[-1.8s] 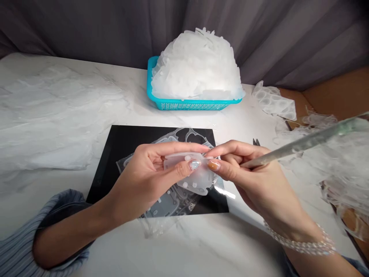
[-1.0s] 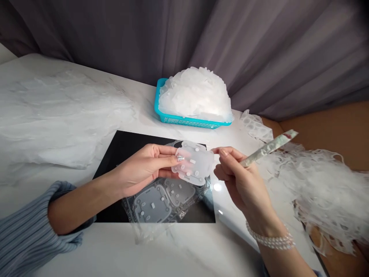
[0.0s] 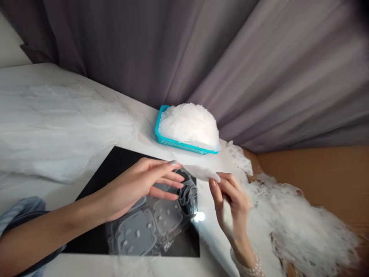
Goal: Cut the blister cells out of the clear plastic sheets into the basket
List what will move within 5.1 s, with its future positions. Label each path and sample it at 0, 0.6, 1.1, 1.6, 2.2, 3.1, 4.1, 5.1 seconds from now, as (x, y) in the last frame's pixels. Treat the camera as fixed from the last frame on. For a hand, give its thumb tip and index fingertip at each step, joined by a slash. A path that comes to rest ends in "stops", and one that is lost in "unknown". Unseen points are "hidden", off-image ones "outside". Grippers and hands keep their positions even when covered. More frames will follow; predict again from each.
long craft knife with white wrapped handle: (227, 215) (235, 116) (198, 172) (229, 171) (171, 198) (171, 213) (132, 246) (227, 253)
clear plastic blister sheet: (151, 215) (153, 208) (154, 208) (157, 207) (156, 205) (156, 201) (164, 194) (151, 218)
left hand: (178, 161)/(183, 167) (160, 164)/(164, 159) (159, 171)/(158, 169) (148, 189)/(154, 186) (134, 218)/(142, 196) (134, 222)/(140, 195) (130, 223)/(138, 196) (156, 179)/(169, 199)
right hand: (214, 182)/(206, 180) (227, 121)/(221, 124) (191, 180)/(194, 183) (218, 173)/(206, 178) (148, 193)/(144, 193) (147, 197)/(143, 201) (137, 202)/(131, 190) (179, 201)/(170, 202)

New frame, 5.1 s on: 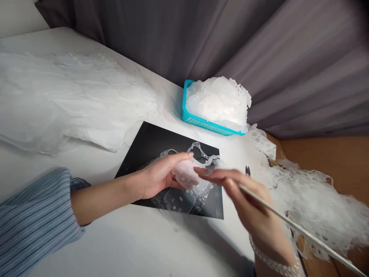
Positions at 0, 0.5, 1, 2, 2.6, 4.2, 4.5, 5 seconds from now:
long craft knife with white wrapped handle: (285, 219) (243, 184) (218, 172) (263, 190) (219, 202) hidden (249, 210) (234, 208)
clear plastic blister sheet: (187, 185) (187, 185) (187, 185) (187, 185) (187, 185) (191, 184) (186, 177) (186, 176)
translucent plastic blister cell: (186, 173) (188, 165) (178, 156) (194, 169) (183, 162) hidden hidden hidden
left hand: (193, 153)/(202, 173) (196, 170)/(179, 175) (188, 153)/(188, 153) (201, 160)/(211, 156) (186, 148)/(193, 144) (177, 179)/(190, 176) (181, 209)/(195, 196) (182, 213)/(193, 194)
right hand: (223, 173)/(211, 174) (202, 160)/(223, 167) (209, 154)/(219, 162) (213, 165)/(237, 178) (200, 178)/(215, 193) unknown

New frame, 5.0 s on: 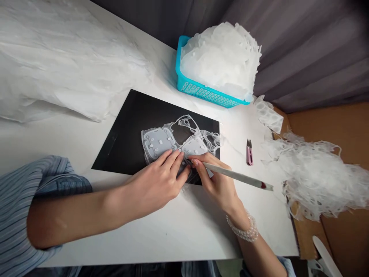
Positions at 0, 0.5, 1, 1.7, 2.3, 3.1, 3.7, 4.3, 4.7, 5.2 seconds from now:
long craft knife with white wrapped handle: (231, 175) (229, 187) (194, 207) (226, 193) (303, 169) (256, 194) (240, 187) (264, 199) (263, 204) (257, 203)
translucent plastic blister cell: hidden hidden hidden hidden (238, 154) (200, 168) (194, 158) (199, 170) (202, 173) (199, 176)
left hand: (177, 182)/(188, 166) (178, 181)/(187, 165) (172, 181)/(180, 168) (174, 184)/(184, 165) (194, 178)/(196, 171) (205, 165)/(192, 177) (201, 150)/(199, 151) (215, 168)/(202, 161) (219, 174)/(210, 164) (218, 178)/(211, 160)
right hand: (196, 163)/(187, 161) (195, 166)/(188, 167) (189, 172)/(182, 160) (205, 165)/(196, 152) (277, 154)/(268, 149) (215, 159)/(236, 171) (222, 156)/(238, 171) (219, 164)/(239, 176) (223, 171)/(250, 191) (222, 179)/(250, 197)

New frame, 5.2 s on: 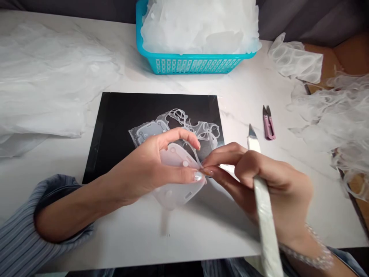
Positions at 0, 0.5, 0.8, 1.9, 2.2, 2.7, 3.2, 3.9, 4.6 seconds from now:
long craft knife with white wrapped handle: (264, 204) (230, 186) (254, 166) (290, 183) (293, 182) outside outside (243, 121) (276, 188)
clear plastic blister sheet: (173, 129) (173, 129) (173, 129) (173, 129) (173, 129) (173, 129) (184, 153) (182, 143) (174, 143)
translucent plastic blister cell: (179, 175) (183, 183) (180, 173) (195, 183) (197, 185) hidden hidden hidden hidden
left hand: (202, 175)/(194, 151) (209, 183)/(203, 161) (211, 175)/(203, 155) (205, 163)/(199, 171) (205, 155)/(200, 167) unknown
right hand: (213, 173)/(251, 196) (218, 157)/(229, 171) (233, 136)/(254, 153) (219, 173)/(262, 178) (219, 167)/(259, 172) outside outside (219, 115)/(239, 110) (213, 157)/(198, 147)

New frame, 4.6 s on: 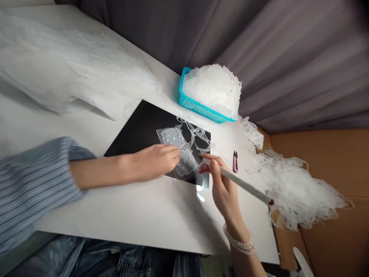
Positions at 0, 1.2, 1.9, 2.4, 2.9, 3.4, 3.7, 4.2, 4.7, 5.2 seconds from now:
long craft knife with white wrapped handle: (239, 182) (197, 209) (176, 212) (272, 176) (274, 183) (235, 184) (234, 191) (222, 201) (222, 178) (240, 187)
clear plastic blister sheet: (184, 150) (182, 148) (182, 147) (191, 147) (196, 146) stops
translucent plastic blister cell: hidden hidden hidden (222, 163) (225, 163) (183, 170) (186, 169) (186, 164) (185, 155) (193, 163)
left hand: (174, 157)/(181, 159) (164, 182)/(174, 172) (162, 183)/(171, 173) (159, 181)/(174, 171) (190, 167)/(191, 170) (192, 169)/(185, 174) (190, 172)/(184, 172) (196, 167)/(194, 171) (196, 151)/(190, 152) (201, 161)/(203, 162)
right hand: (213, 162)/(202, 156) (180, 181)/(172, 169) (177, 180)/(170, 164) (242, 165)/(242, 159) (252, 171)/(248, 162) (201, 160)/(217, 170) (196, 162)/(215, 172) (201, 166)/(216, 179) (214, 159)/(225, 169) (207, 170)/(229, 186)

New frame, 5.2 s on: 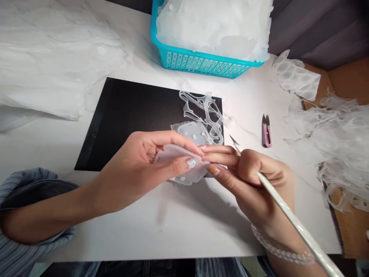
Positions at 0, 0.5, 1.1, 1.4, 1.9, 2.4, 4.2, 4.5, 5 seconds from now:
long craft knife with white wrapped handle: (283, 206) (289, 212) (303, 226) (302, 211) (305, 200) hidden hidden (267, 88) (262, 111)
clear plastic blister sheet: (198, 125) (198, 125) (198, 125) (198, 125) (198, 125) (198, 125) hidden (160, 121) (183, 134)
translucent plastic blister cell: (182, 164) (180, 163) (196, 152) (199, 151) (198, 147) hidden hidden hidden hidden
left hand: (196, 159)/(201, 158) (190, 146)/(194, 144) (189, 144)/(201, 151) (188, 164)/(202, 151) (183, 139)/(191, 148) (170, 126)/(183, 133) unknown
right hand: (210, 170)/(253, 198) (220, 158)/(254, 183) (218, 152)/(255, 173) (219, 149)/(252, 170) (220, 148)/(248, 167) unknown

